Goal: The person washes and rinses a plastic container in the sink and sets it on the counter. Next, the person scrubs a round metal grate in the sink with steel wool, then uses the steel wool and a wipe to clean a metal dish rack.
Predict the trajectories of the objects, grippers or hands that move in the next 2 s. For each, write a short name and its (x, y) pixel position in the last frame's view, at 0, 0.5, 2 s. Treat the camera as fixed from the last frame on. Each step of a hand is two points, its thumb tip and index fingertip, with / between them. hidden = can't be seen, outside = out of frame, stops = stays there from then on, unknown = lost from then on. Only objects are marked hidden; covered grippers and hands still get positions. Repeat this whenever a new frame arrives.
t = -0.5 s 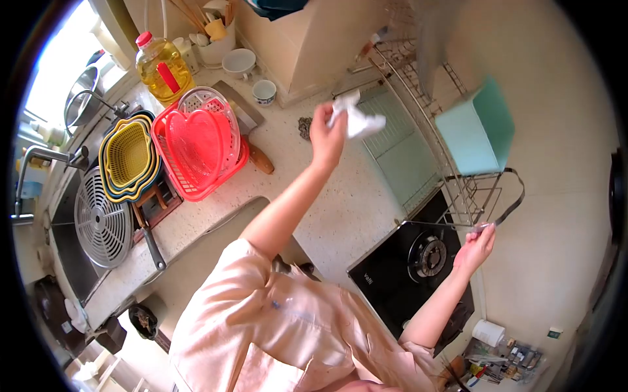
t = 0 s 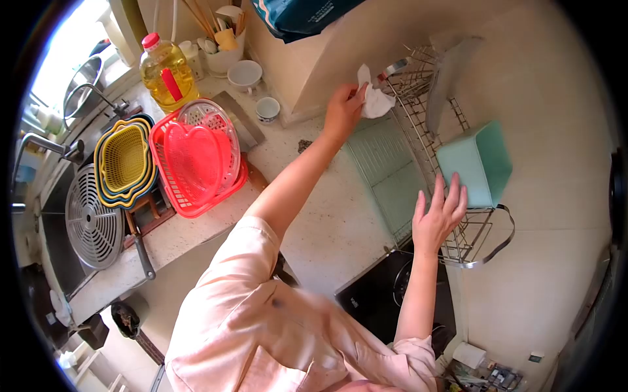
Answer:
white wipe: (374, 98) (371, 105) (355, 112)
left hand: (363, 99)/(370, 87) (363, 100)/(365, 94) (353, 107)/(355, 99)
right hand: (428, 195)/(444, 179) (428, 180)/(440, 172) (429, 177)/(441, 167)

